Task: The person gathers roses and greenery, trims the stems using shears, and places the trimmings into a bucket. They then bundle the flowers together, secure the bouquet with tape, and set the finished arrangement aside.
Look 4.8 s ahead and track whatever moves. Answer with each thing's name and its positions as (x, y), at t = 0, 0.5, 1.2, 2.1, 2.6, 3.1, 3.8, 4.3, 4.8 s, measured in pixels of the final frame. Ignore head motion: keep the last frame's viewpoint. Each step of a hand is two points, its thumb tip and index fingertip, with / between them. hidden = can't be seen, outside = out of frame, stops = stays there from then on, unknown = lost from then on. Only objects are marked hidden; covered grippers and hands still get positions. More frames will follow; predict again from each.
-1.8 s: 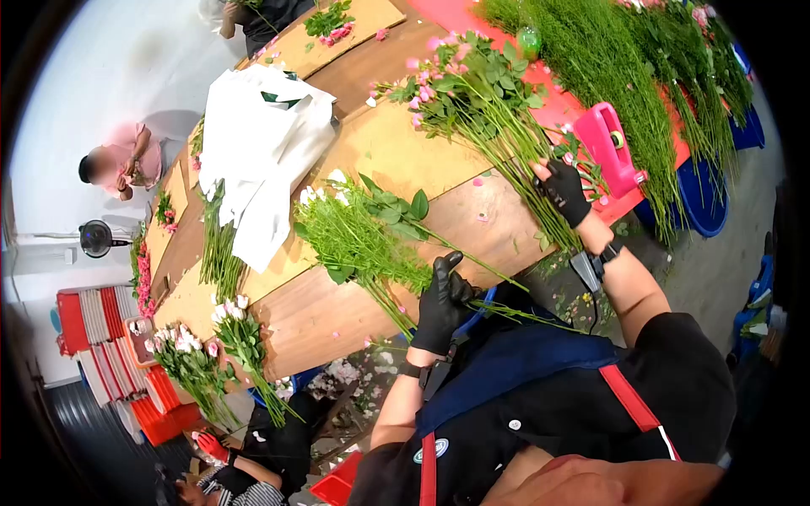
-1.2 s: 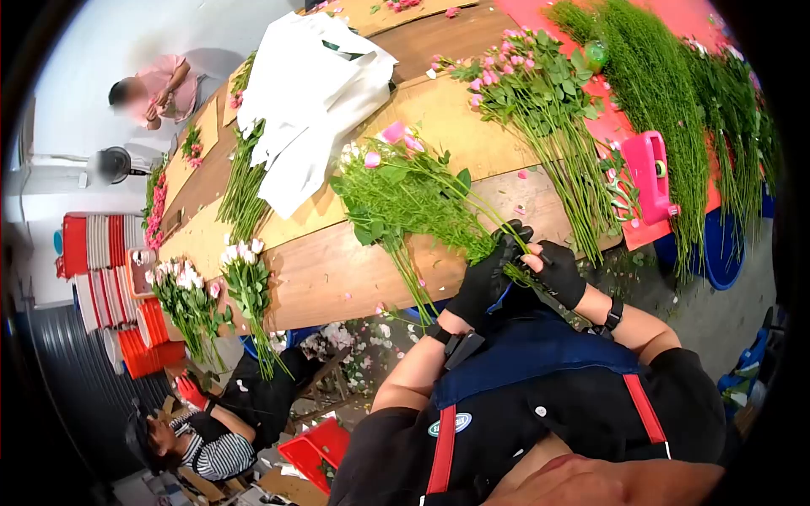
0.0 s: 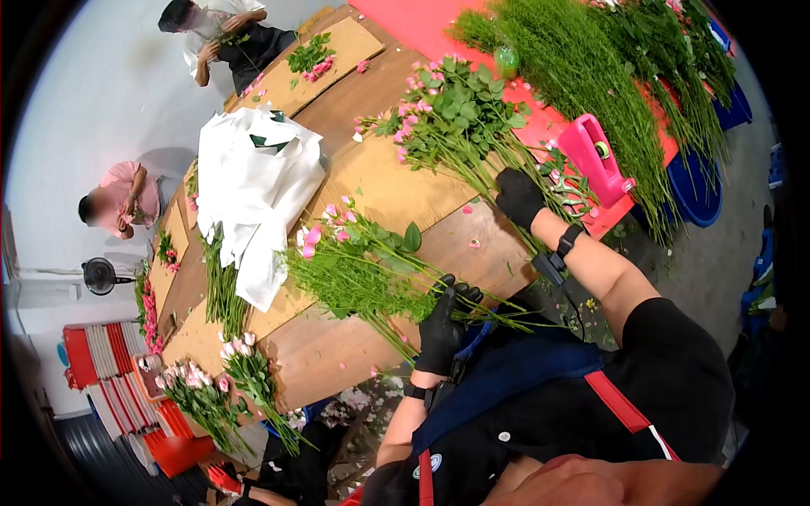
bouquet of roses and greenery: (386, 285) (381, 292) (376, 290) (374, 298) (373, 302) (369, 309) (362, 369) (346, 414) (342, 420)
pink spray rose stem: hidden (470, 120) (458, 109) (467, 124) (478, 140) (427, 189) (354, 358) hidden hidden
left hand: (452, 298)/(457, 282) (452, 306)/(449, 289) (442, 297)/(447, 283) (439, 302)/(439, 288) (434, 302)/(437, 288) (455, 327)/(446, 306) (413, 389)/(410, 364) (364, 403)/(378, 392) (361, 410)/(373, 398)
right hand: (495, 194)/(501, 187) (523, 140)/(526, 137) (517, 155)/(523, 150) (505, 155)/(509, 151) (502, 182)/(509, 177) (506, 258)/(508, 253) (441, 379)/(451, 380) (405, 366)/(420, 361) (396, 321)/(402, 314)

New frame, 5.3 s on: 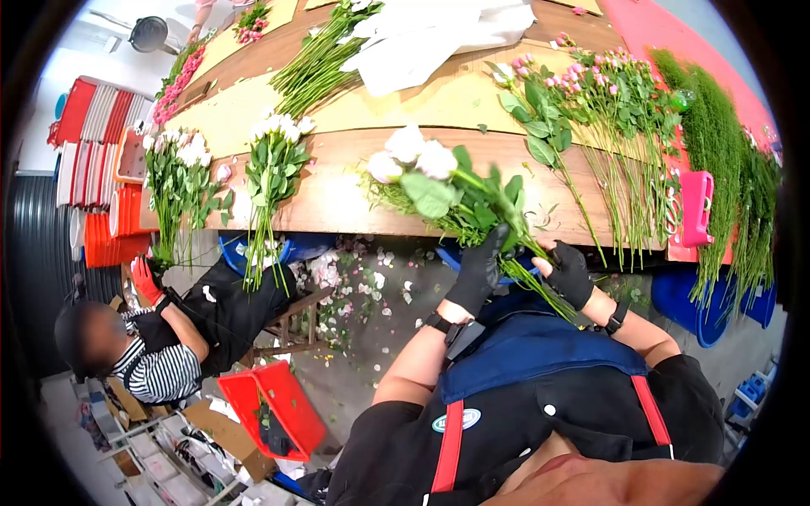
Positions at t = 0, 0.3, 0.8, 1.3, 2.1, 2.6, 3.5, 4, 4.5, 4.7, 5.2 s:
bouquet of roses and greenery: (466, 213) (459, 213) (464, 212) (460, 218) (570, 270) (646, 210) (703, 273) (720, 272) (708, 269) (684, 256) (675, 308)
left hand: (497, 232)/(506, 222) (500, 241)/(500, 228) (503, 238)/(511, 235) (503, 237)/(507, 230) (562, 308)/(573, 293) (651, 280)/(655, 266) (710, 288)/(705, 273) (728, 290)/(720, 281) (729, 276)/(727, 261) (706, 258)/(703, 250) (701, 314)/(684, 302)
right hand: (539, 260)/(540, 246) (544, 253)/(541, 251) (529, 241)/(532, 244) (567, 227)/(567, 220) (571, 325)/(577, 303) (628, 313)/(643, 296) (721, 245)/(717, 248) (718, 277)/(715, 268) (700, 264)/(700, 254) (703, 262)/(699, 262) (713, 316)/(703, 309)

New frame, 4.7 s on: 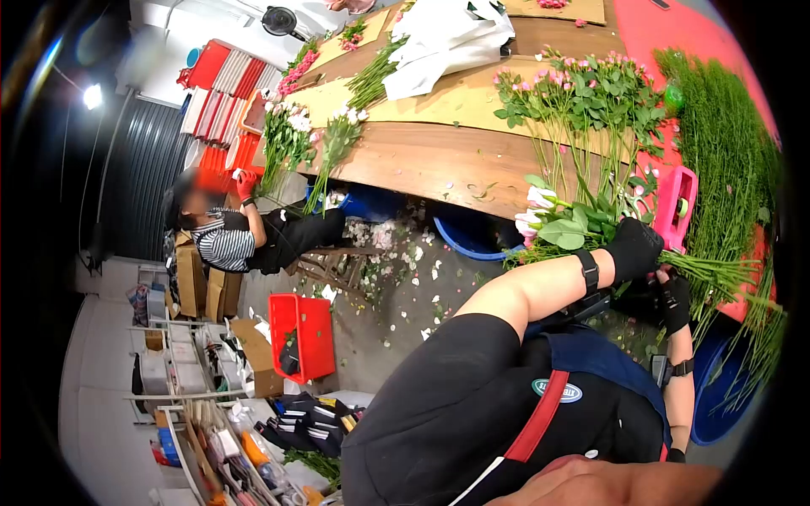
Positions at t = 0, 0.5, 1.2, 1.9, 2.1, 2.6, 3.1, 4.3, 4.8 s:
bouquet of roses and greenery: (614, 247) (563, 287) (528, 406) (675, 402) (739, 362) hidden hidden hidden (728, 412)
left hand: (652, 261)/(649, 249) (601, 310)/(588, 292) (515, 420)/(526, 402) (610, 488)/(633, 484) (729, 420)/(731, 410) unknown
right hand: (659, 272)/(658, 275) (622, 321)/(617, 313) (519, 420)/(524, 409) (654, 470)/(667, 461) (703, 449)/(716, 436) unknown

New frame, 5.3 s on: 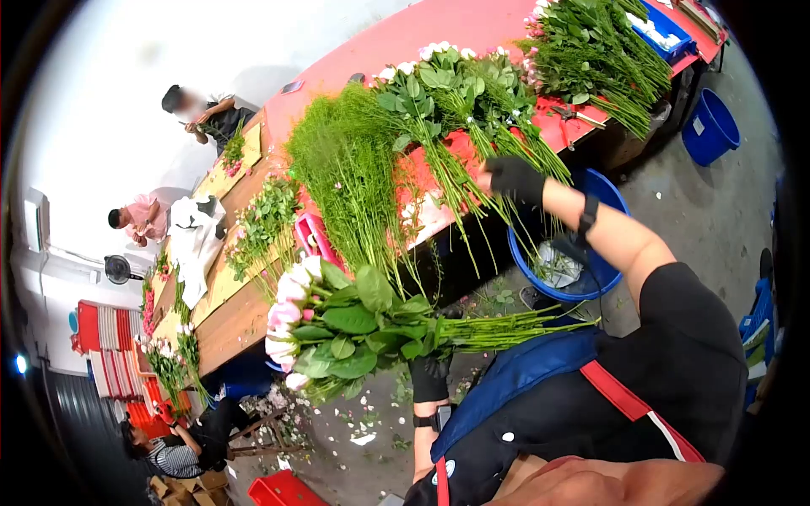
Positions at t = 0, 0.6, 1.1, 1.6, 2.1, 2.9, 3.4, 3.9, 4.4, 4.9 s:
bouquet of roses and greenery: (386, 331) (425, 309) (450, 342) (457, 360) (514, 380) (575, 302) (595, 351) (575, 352) (582, 346) (588, 344)
taped rose and greenery bundle: (471, 114) (467, 93) (592, 78) (634, 178) (570, 316) hidden hidden hidden hidden hidden
red-handled shears: (570, 116) (570, 116) (570, 116) (570, 116) (570, 116) (570, 116) (567, 118) (602, 145) (649, 242) (646, 251)
left hand: (442, 349)/(434, 330) (452, 310)/(458, 290) (499, 339)/(490, 324) (532, 361)/(524, 341) (570, 386)/(584, 365) (590, 292)/(579, 278) (605, 329)/(587, 342) (569, 352)/(556, 343) (574, 344)/(561, 334) (578, 339)/(567, 331)
right hand: (480, 184)/(481, 184) (468, 120)/(466, 118) (598, 114)/(581, 95) (650, 268)/(644, 260) (600, 354)/(587, 346) (601, 150)/(596, 145) (569, 125)/(566, 111) (610, 152)/(603, 143) (658, 243)/(645, 251) (652, 254)/(640, 255)

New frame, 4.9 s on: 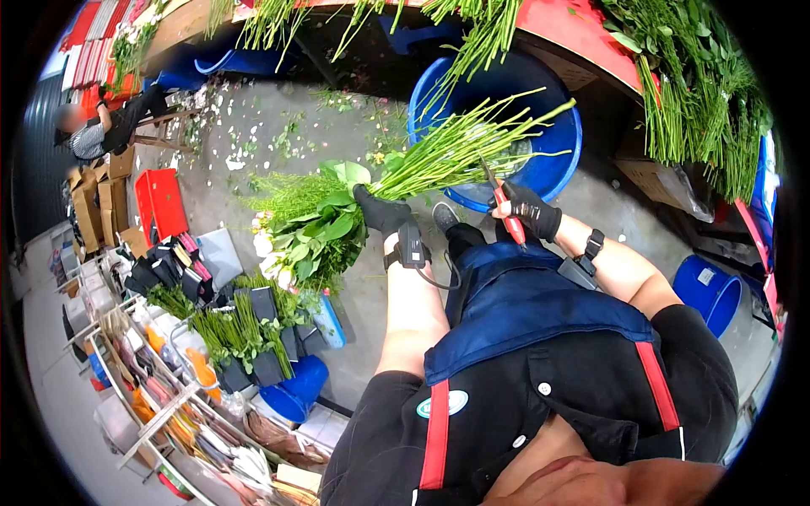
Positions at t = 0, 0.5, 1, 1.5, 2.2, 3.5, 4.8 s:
bouquet of roses and greenery: (364, 205) (362, 208) (376, 208) (373, 208) (380, 212) (395, 204) (400, 205)
red-handled shears: (504, 205) (506, 208) (502, 208) (498, 196) (501, 193) (515, 186) (523, 196)
left hand: (355, 188)/(363, 175) (348, 199)/(359, 179) (361, 199)/(374, 183) (354, 196)/(367, 182) (370, 199)/(380, 188) (384, 194)/(396, 179) (393, 193)/(404, 183)
right hand: (497, 211)/(493, 200) (500, 220)/(503, 215) (489, 212)/(497, 206) (495, 210)/(496, 198) (505, 210)/(498, 192) (518, 207)/(508, 183) (522, 211)/(509, 175)

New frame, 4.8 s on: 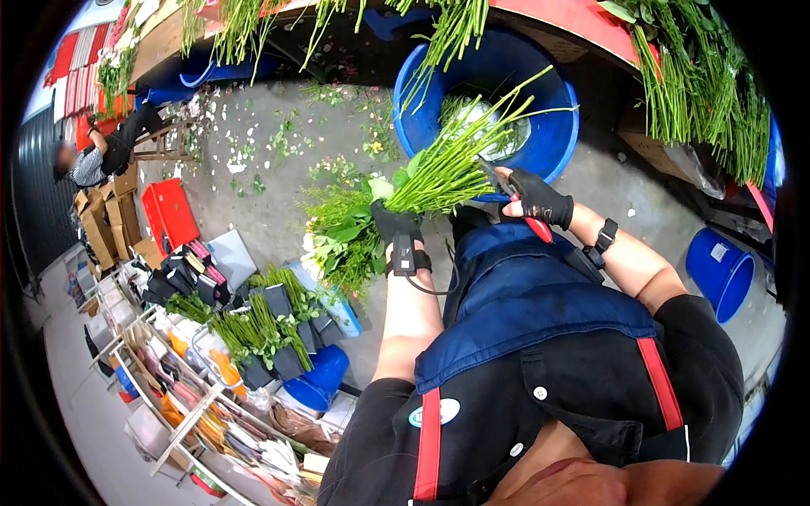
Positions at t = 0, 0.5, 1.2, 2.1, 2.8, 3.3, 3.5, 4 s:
red-handled shears: (511, 196) (509, 187) (505, 181) (511, 184) (520, 177) stops
left hand: (381, 197)/(392, 185) (387, 196)/(395, 186) (380, 201)/(391, 187) (402, 201)/(394, 192) (411, 206)/(414, 199) (400, 205)/(411, 200) (396, 206)/(403, 196) (405, 204)/(397, 195)
right hand: (508, 215)/(495, 174) (506, 201)/(498, 181) (504, 198)/(496, 178) (507, 209)/(494, 169) (515, 203)/(503, 173) (508, 193)/(493, 167) (514, 202)/(501, 166) (515, 201)/(503, 176)

